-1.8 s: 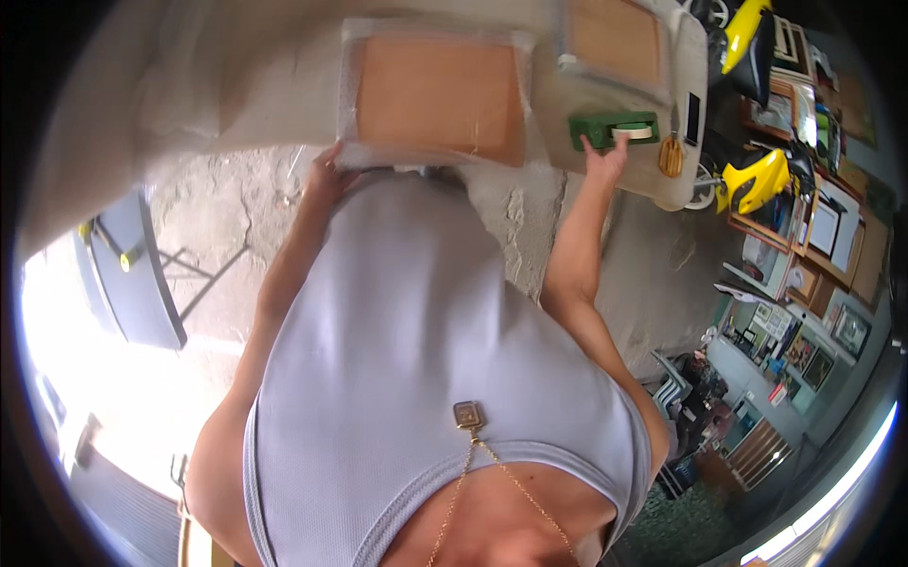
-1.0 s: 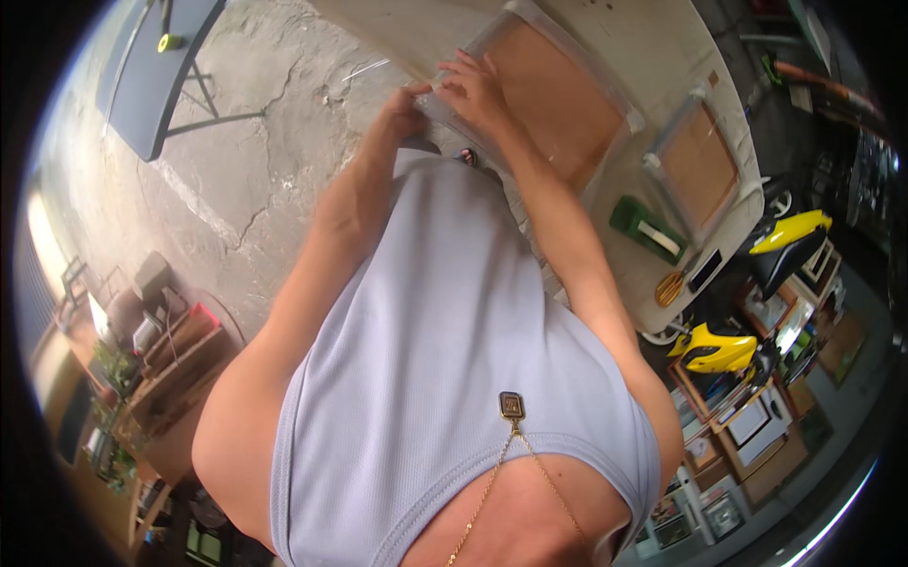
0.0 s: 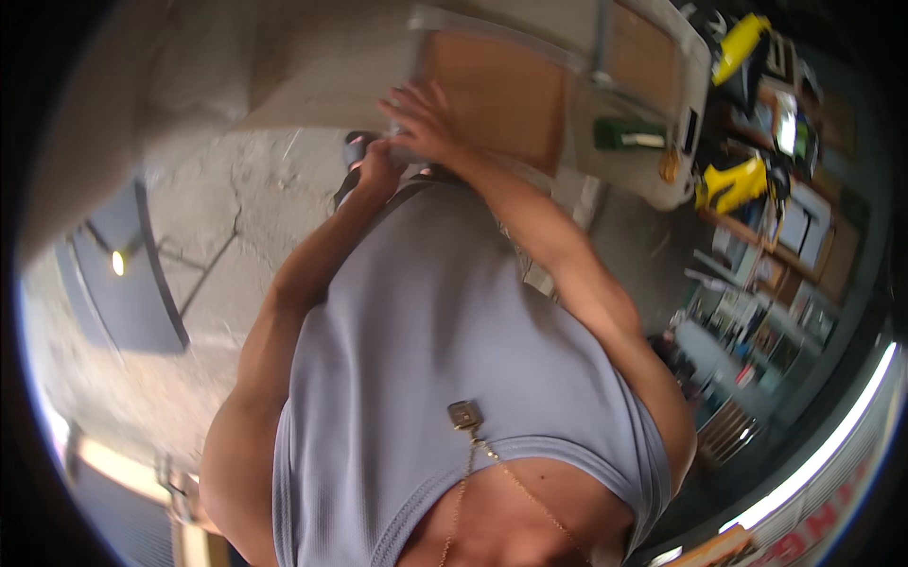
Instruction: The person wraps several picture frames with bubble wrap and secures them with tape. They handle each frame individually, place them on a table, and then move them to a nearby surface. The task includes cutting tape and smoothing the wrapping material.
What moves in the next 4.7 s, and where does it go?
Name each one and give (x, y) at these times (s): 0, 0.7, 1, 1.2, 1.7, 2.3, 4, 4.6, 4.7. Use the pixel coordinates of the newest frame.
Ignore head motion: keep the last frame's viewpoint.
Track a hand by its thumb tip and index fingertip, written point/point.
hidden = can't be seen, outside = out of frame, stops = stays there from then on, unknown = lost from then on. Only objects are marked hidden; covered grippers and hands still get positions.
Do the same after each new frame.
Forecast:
left hand: (395, 148)/(394, 139) (526, 156)/(551, 121) (519, 161)/(553, 139) (511, 165)/(531, 151) (530, 159)/(542, 139) (534, 165)/(550, 143) (540, 151)/(539, 143) (547, 147)/(543, 140) (546, 147)/(543, 139)
right hand: (391, 143)/(380, 101) (558, 169)/(560, 164) (523, 176)/(524, 168) (528, 186)/(557, 178) (535, 192)/(533, 187) (530, 195)/(543, 186) (615, 135)/(603, 133) (570, 156)/(565, 160) (565, 156)/(560, 159)

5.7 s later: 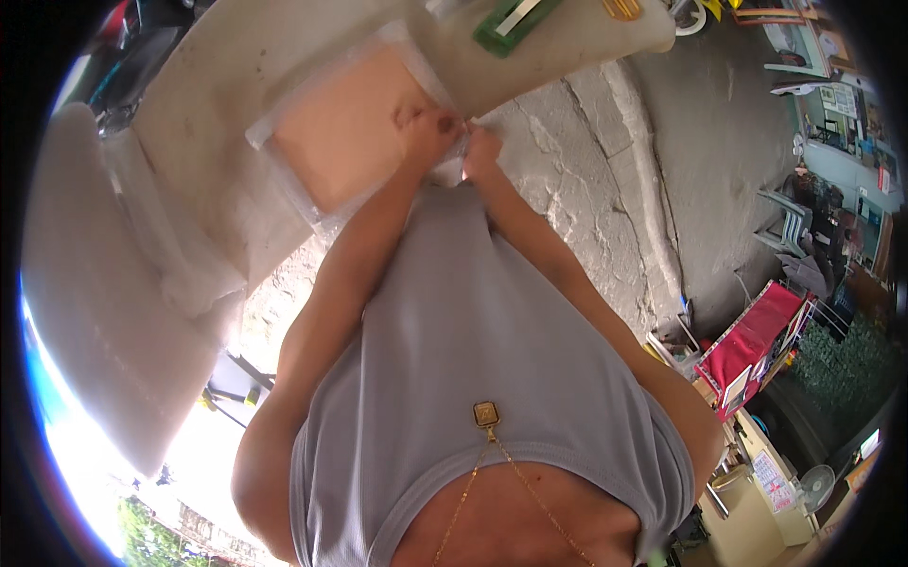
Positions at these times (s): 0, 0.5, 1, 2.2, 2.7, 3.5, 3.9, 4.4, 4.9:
bubble-wrapped picture frame: (353, 126) (352, 130) (258, 144) (470, 334) (534, 243) (728, 111) (767, 101) (800, 108) (809, 95)
bubble-wrapped picture frame: outside outside outside (806, 188) (691, 236) (731, 227) (763, 192) (807, 177) (822, 152)
left hand: (461, 130)/(455, 118) (430, 103)/(364, 97) (244, 152)/(249, 156) (478, 334)/(470, 331) (540, 259)/(522, 252) (733, 119)/(722, 113) (773, 110)/(761, 93) (802, 110)/(798, 107) (811, 100)/(807, 98)
right hand: (467, 122)/(464, 125) (452, 146)/(439, 147) outside (827, 292)/(847, 211) (689, 244)/(688, 232) (720, 231)/(708, 238) (751, 192)/(743, 194) (803, 173)/(795, 180) (818, 155)/(816, 157)

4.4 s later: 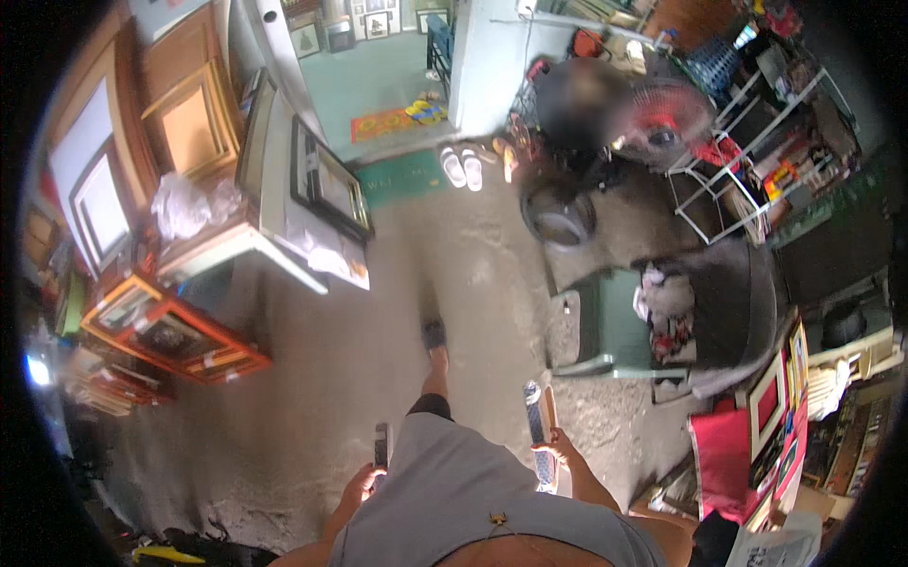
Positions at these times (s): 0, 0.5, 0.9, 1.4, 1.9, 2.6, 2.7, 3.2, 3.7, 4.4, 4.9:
bubble-wrapped picture frame: (380, 451) (352, 270) (349, 147) (335, 86) (325, 43) (364, 9) (366, 8) (394, 19) (406, 20) (381, 26) (373, 31)
bubble-wrapped picture frame: (541, 432) (484, 221) (459, 116) (421, 44) (392, 20) outside outside (391, 9) (402, 13) (377, 19) (369, 24)
black-framed artwork: hidden (377, 26) (377, 26) (377, 26) (377, 26) (377, 26) (377, 26) (377, 26) (382, 28) (336, 39) (344, 38)
left hand: (384, 465)/(381, 461) (357, 263)/(358, 267) (356, 128)/(358, 135) (338, 66)/(338, 74) (331, 27)/(328, 33) outside/(367, 1) (370, 0)/(372, 2) (381, 18)/(382, 21) (371, 27)/(371, 29) (332, 34)/(330, 35) (339, 30)/(337, 31)
right hand: (532, 447)/(547, 429) (493, 246)/(499, 236) (459, 128)/(466, 136) (422, 53)/(424, 59) (391, 24)/(393, 27) outside outside (396, 11)/(395, 9) (409, 11)/(408, 11) (386, 17)/(381, 17) (377, 23)/(372, 23)

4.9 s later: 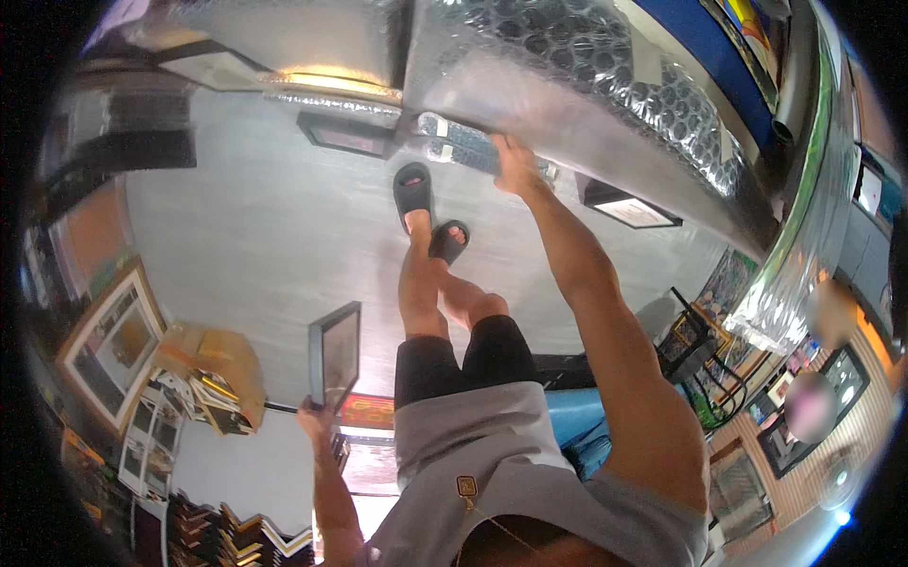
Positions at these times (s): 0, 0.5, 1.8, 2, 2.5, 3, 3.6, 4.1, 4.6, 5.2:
black-framed artwork: (336, 357) (348, 326) (531, 373) (529, 379) (525, 382) (466, 432) (380, 536) (376, 564) (390, 555) (416, 527)
black-framed certificate: (630, 210) (630, 210) (630, 206) (635, 210) (611, 222) (550, 395) (361, 545) (361, 562) (372, 562) (353, 556)
left hand: (325, 406)/(319, 403) (345, 385)/(339, 380) (549, 411)/(542, 411) (552, 412)/(545, 412) (549, 411)/(540, 414) (493, 456)/(484, 455) (398, 547)/(386, 547) outside/(382, 564) (389, 565)/(392, 559) (419, 533)/(425, 537)
right hand: (498, 178)/(492, 137) (476, 188)/(480, 148) (636, 206)/(646, 185) (640, 208)/(652, 187) (626, 241)/(627, 228) (580, 391)/(574, 381) (410, 534)/(394, 539) (388, 553)/(374, 555) (386, 556)/(379, 557) (358, 557)/(354, 556)

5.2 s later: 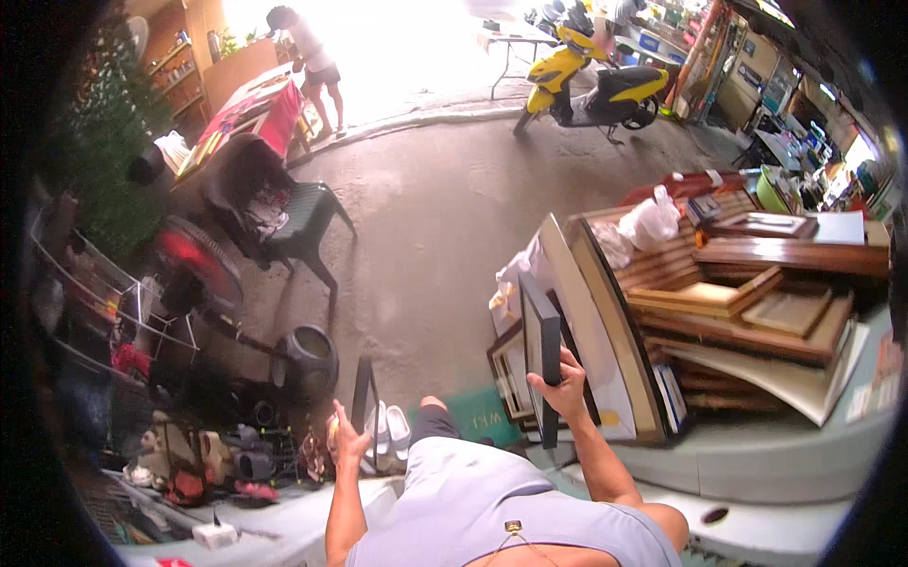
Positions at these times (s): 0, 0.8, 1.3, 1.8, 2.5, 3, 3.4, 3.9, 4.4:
black-framed artwork: (366, 408) (362, 222) (375, 142) (381, 98) (382, 62) (387, 35) (382, 44) (381, 36) (392, 36)
black-framed certificate: (541, 357) (475, 156) (466, 109) (465, 88) (431, 20) (416, 16) (420, 18) (422, 19) (430, 18)
left hand: (364, 435)/(334, 403) (359, 225)/(351, 227) (372, 141)/(367, 144) (378, 95)/(374, 98) (378, 59)/(375, 61) (387, 33)/(386, 34) (377, 41)/(376, 42) (379, 33)/(377, 34) (391, 32)/(390, 34)
right hand: (533, 378)/(542, 367) (475, 162)/(481, 160) (467, 118)/(475, 121) (462, 94)/(468, 98) (438, 23)/(439, 24) (425, 18)/(424, 18) (425, 21)/(426, 22) (432, 19)/(435, 21) (441, 20)/(441, 21)

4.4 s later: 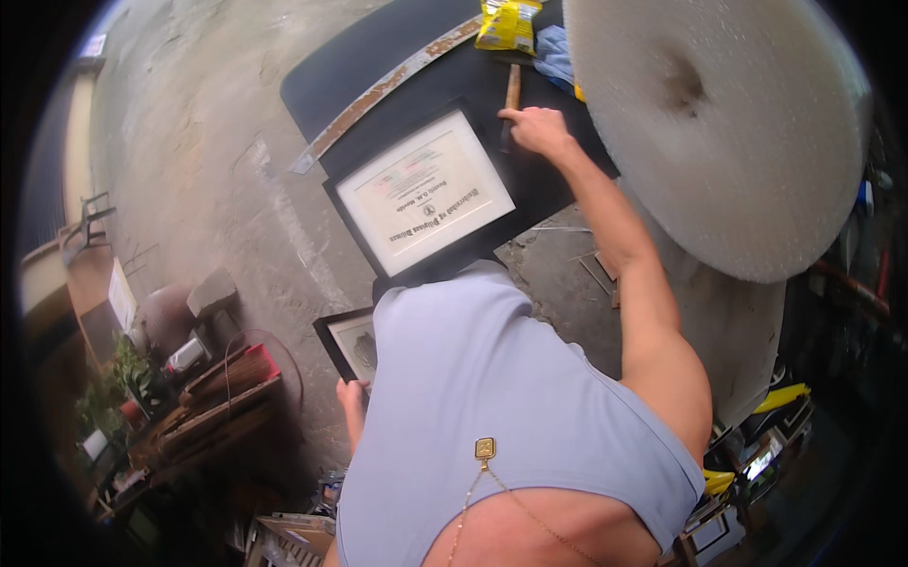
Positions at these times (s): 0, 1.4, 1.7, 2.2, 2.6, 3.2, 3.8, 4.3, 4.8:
black-framed artwork: (352, 347) (369, 349) (370, 350) (255, 364) (352, 220) (469, 158) stops
small green tape measure: hidden (526, 65) (468, 48) (481, 46) stops
wooden-handled hammer: (511, 99) hidden hidden hidden (551, 77) stops
left hand: (362, 385)/(355, 377) (380, 376)/(381, 375) (385, 386)/(379, 381) (254, 444)/(218, 433) (247, 294)/(241, 284) (370, 173)/(372, 165) (401, 197)/(386, 189) (415, 211)/(404, 210) (416, 211)/(404, 214)
right hand: (521, 127)/(511, 116) (518, 66)/(515, 39) (467, 59)/(456, 33) (418, 165)/(416, 167) (482, 111)/(415, 120) (534, 186)/(539, 169) (578, 180)/(591, 154) (567, 173)/(567, 156) (570, 173)/(571, 152)

